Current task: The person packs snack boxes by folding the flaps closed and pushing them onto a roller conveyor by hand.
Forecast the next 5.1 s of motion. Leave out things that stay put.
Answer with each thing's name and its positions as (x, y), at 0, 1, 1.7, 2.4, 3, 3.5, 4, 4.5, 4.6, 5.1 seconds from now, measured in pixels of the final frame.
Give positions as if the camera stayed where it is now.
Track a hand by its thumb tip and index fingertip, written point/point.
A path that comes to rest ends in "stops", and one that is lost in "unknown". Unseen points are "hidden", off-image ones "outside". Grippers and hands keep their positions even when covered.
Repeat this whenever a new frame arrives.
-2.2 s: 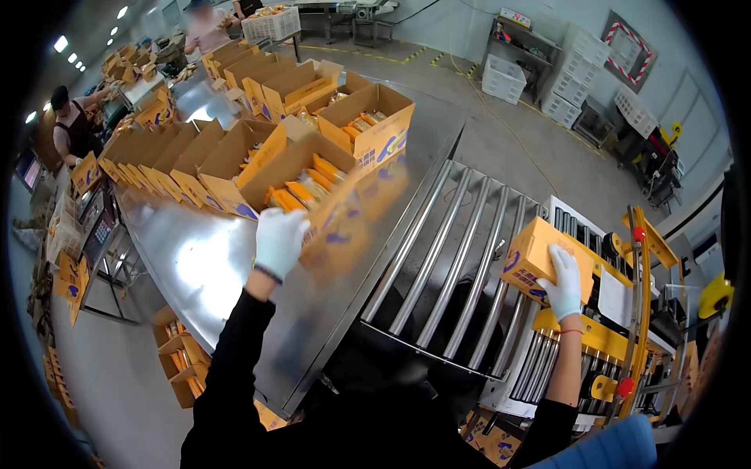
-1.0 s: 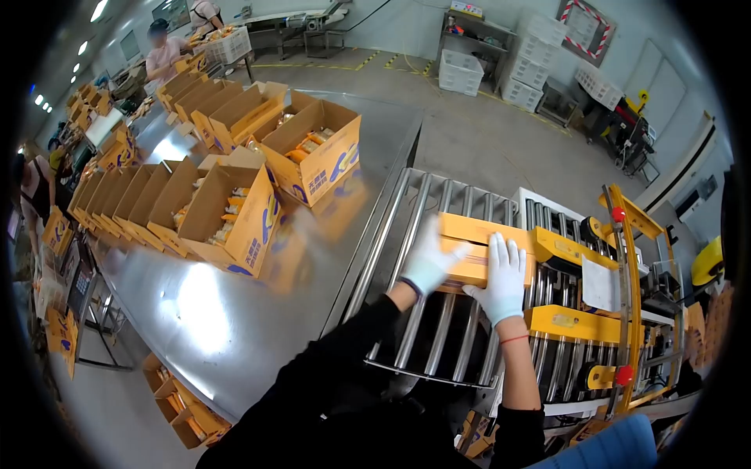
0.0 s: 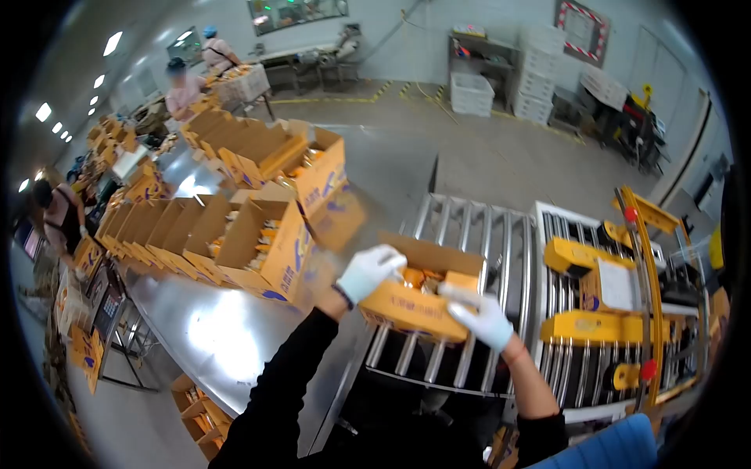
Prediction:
orange cardboard snack box: (422, 290) (568, 282) (598, 291) hidden hidden hidden hidden hidden hidden hidden
orange cardboard snack box: (265, 246) (265, 246) (411, 291) (528, 284) (570, 301) (570, 301) hidden hidden hidden hidden
orange cardboard snack box: (217, 238) (217, 238) (217, 238) (217, 238) (309, 277) (398, 312) (485, 282) (573, 278) (582, 279) (582, 279)
orange cardboard snack box: (307, 170) (307, 170) (307, 170) (307, 170) (307, 170) (307, 170) (307, 170) (329, 169) (336, 173) (435, 268)
left hand: (400, 266)/(397, 265) (299, 259)/(282, 234) (383, 269)/(375, 266) (495, 303)/(494, 292) (305, 325)/(301, 325) (383, 310)/(378, 293) (466, 266)/(453, 252) (322, 185)/(314, 185) (334, 187)/(326, 193) (398, 284)/(391, 246)
right hand: (450, 310)/(444, 289) (539, 285)/(547, 263) (431, 321)/(433, 295) (513, 285)/(525, 252) (426, 348)/(439, 306) (426, 325)/(417, 287) (496, 322)/(515, 271) (551, 291)/(545, 274) (538, 302)/(530, 287) (455, 311)/(445, 283)

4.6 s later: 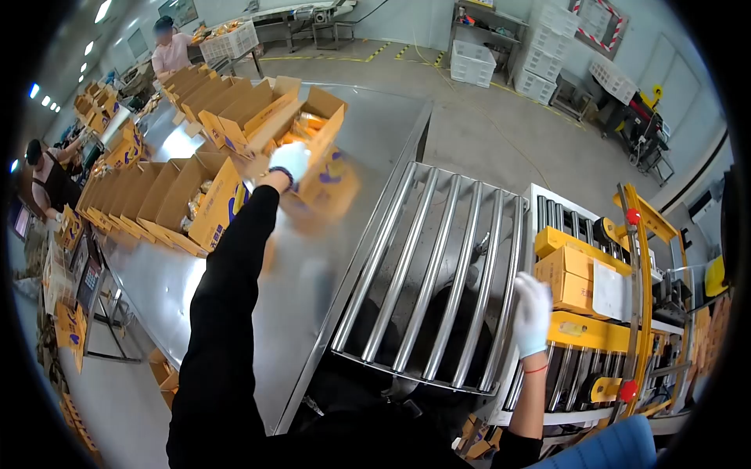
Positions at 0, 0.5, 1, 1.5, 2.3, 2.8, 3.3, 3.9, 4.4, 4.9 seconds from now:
orange cardboard snack box: (305, 135) (402, 253) (398, 241) (510, 259) (607, 305) hidden hidden hidden hidden hidden
orange cardboard snack box: (202, 204) (202, 204) (202, 204) (202, 204) (301, 242) (397, 303) (439, 272) (569, 279) (609, 315) hidden
orange cardboard snack box: (167, 197) (167, 197) (167, 197) (167, 197) (167, 197) (167, 197) (167, 197) (167, 197) (311, 245) (347, 260)
left hand: (309, 149)/(300, 155) (367, 265)/(363, 221) (386, 210)/(372, 193) (472, 264)/(469, 245) (273, 265)/(266, 261) (350, 258)/(353, 246) (380, 217)/(383, 213) (285, 218)/(268, 192) (281, 317)/(282, 307) (328, 247)/(312, 231)
right hand: (523, 299)/(517, 282) (430, 301)/(420, 269) (426, 246)/(455, 198) (463, 278)/(493, 234) (442, 311)/(469, 276) (399, 316)/(398, 274) (440, 313)/(461, 266) (541, 282)/(546, 263) (377, 326)/(405, 272) (395, 301)/(414, 253)

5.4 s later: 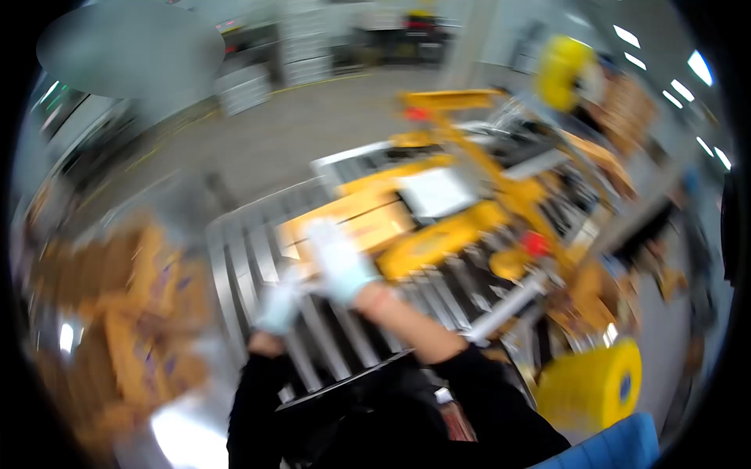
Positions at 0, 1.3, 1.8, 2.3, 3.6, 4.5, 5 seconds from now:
orange cardboard snack box: (143, 272) (251, 329) (378, 219) (408, 210) hidden hidden hidden
orange cardboard snack box: hidden hidden hidden (115, 372) (263, 317) (406, 211) hidden
orange cardboard snack box: hidden hidden hidden (96, 381) hidden (116, 396) (224, 357)
left hand: (308, 266)/(312, 256) (201, 316)/(184, 304) (313, 265)/(321, 258) (147, 386)/(125, 381) (202, 311)/(214, 304) (135, 392)/(128, 390) (178, 372)/(182, 362)
right hand: (327, 269)/(326, 223) (261, 331)/(242, 275) (315, 258)/(315, 223) (363, 249)/(355, 239) (283, 354)/(259, 313) (346, 278)/(333, 272) (257, 392)/(244, 375)

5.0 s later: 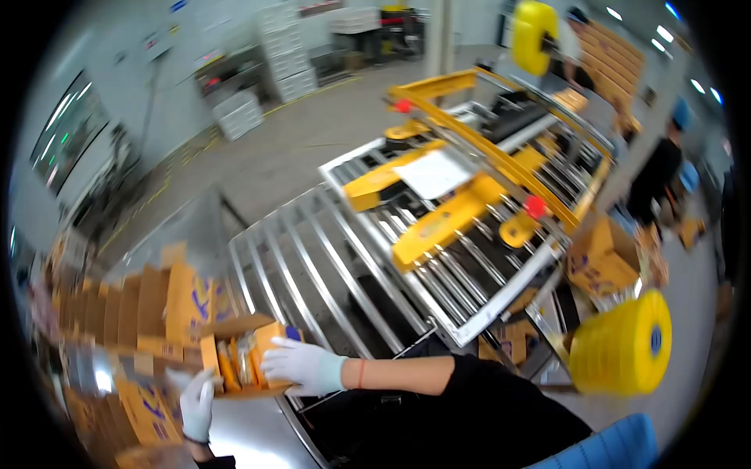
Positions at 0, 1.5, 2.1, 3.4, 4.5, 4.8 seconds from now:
orange cardboard snack box: (246, 355) (398, 195) hidden hidden hidden hidden
orange cardboard snack box: (188, 305) (247, 312) (266, 319) (390, 204) hidden hidden
orange cardboard snack box: (150, 307) (150, 307) (150, 307) (221, 307) (288, 295) (351, 235)
left hand: (209, 384)/(213, 375) (224, 359)/(216, 350) (216, 316)/(210, 312) (208, 266)/(204, 274) (262, 286)/(254, 286) (338, 294)/(318, 281)
right hand: (285, 393)/(271, 378) (294, 324)/(284, 269) (290, 351)/(258, 309) (347, 316)/(323, 286) (343, 301)/(313, 263) (354, 248)/(341, 211)

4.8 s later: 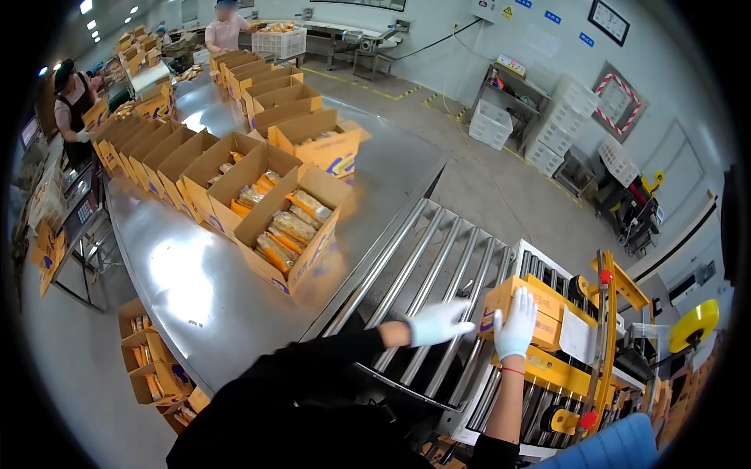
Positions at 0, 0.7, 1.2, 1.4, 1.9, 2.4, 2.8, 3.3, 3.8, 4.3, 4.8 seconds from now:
orange cardboard snack box: (528, 314) (556, 327) hidden hidden hidden hidden hidden hidden hidden hidden hidden
orange cardboard snack box: (293, 226) (362, 258) (375, 268) (466, 282) (541, 321) (541, 321) hidden hidden hidden hidden hidden
orange cardboard snack box: (250, 191) (250, 191) (250, 191) (250, 191) (276, 208) (354, 272) (361, 273) (514, 301) (544, 323) (544, 323) hidden
orange cardboard snack box: (215, 174) (215, 174) (215, 174) (215, 174) (215, 174) (215, 174) (215, 174) (215, 174) (307, 227) (347, 253) (481, 280)
left hand: (472, 330)/(467, 306) (359, 266)/(352, 272) (370, 249)/(364, 241) (455, 272)/(445, 251) (251, 217)/(241, 208) (326, 285)/(324, 286) (320, 262)/(309, 248) (496, 315)/(492, 304) (304, 264)/(305, 264) (343, 254)/(331, 233) (465, 283)/(454, 263)
right hand: (497, 315)/(522, 288) (397, 329)/(392, 308) (394, 332)/(413, 291) (467, 322)/(497, 286) (493, 323)/(490, 307) (378, 335)/(377, 312) (372, 305)/(396, 260) (483, 310)/(512, 274) (397, 313)/(433, 274) (388, 294)/(392, 250) (462, 320)/(495, 282)

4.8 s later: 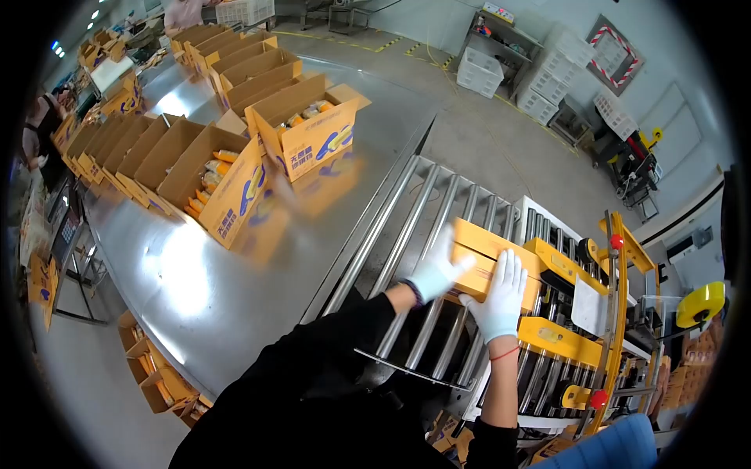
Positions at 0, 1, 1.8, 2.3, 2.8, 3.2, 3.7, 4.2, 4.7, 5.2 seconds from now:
orange cardboard snack box: (493, 264) (583, 307) hidden hidden hidden hidden hidden hidden hidden hidden
orange cardboard snack box: (215, 182) (405, 252) (539, 288) (571, 317) hidden hidden hidden hidden hidden hidden
orange cardboard snack box: (173, 166) (173, 166) (173, 166) (287, 245) (330, 264) (478, 260) (561, 287) (561, 287) hidden hidden
orange cardboard snack box: (305, 127) (305, 127) (305, 127) (305, 127) (305, 127) (305, 127) (304, 124) (418, 256) (417, 264) (536, 282)
left hand: (469, 256)/(455, 232) (400, 239)/(390, 227) (396, 252)/(391, 224) (280, 299)/(269, 289) (309, 235)/(293, 218) (455, 243)/(445, 220) (300, 138)/(294, 135) (359, 198)/(353, 197) (398, 217)/(383, 204) (454, 275)/(451, 251)
right hand: (467, 296)/(503, 253) (428, 280)/(432, 257) (502, 278)/(528, 251) (368, 296)/(392, 241) (364, 272)/(381, 221) (458, 296)/(495, 252) (506, 288)/(499, 271) (428, 316)/(446, 278) (424, 290)/(456, 249) (499, 280)/(518, 250)

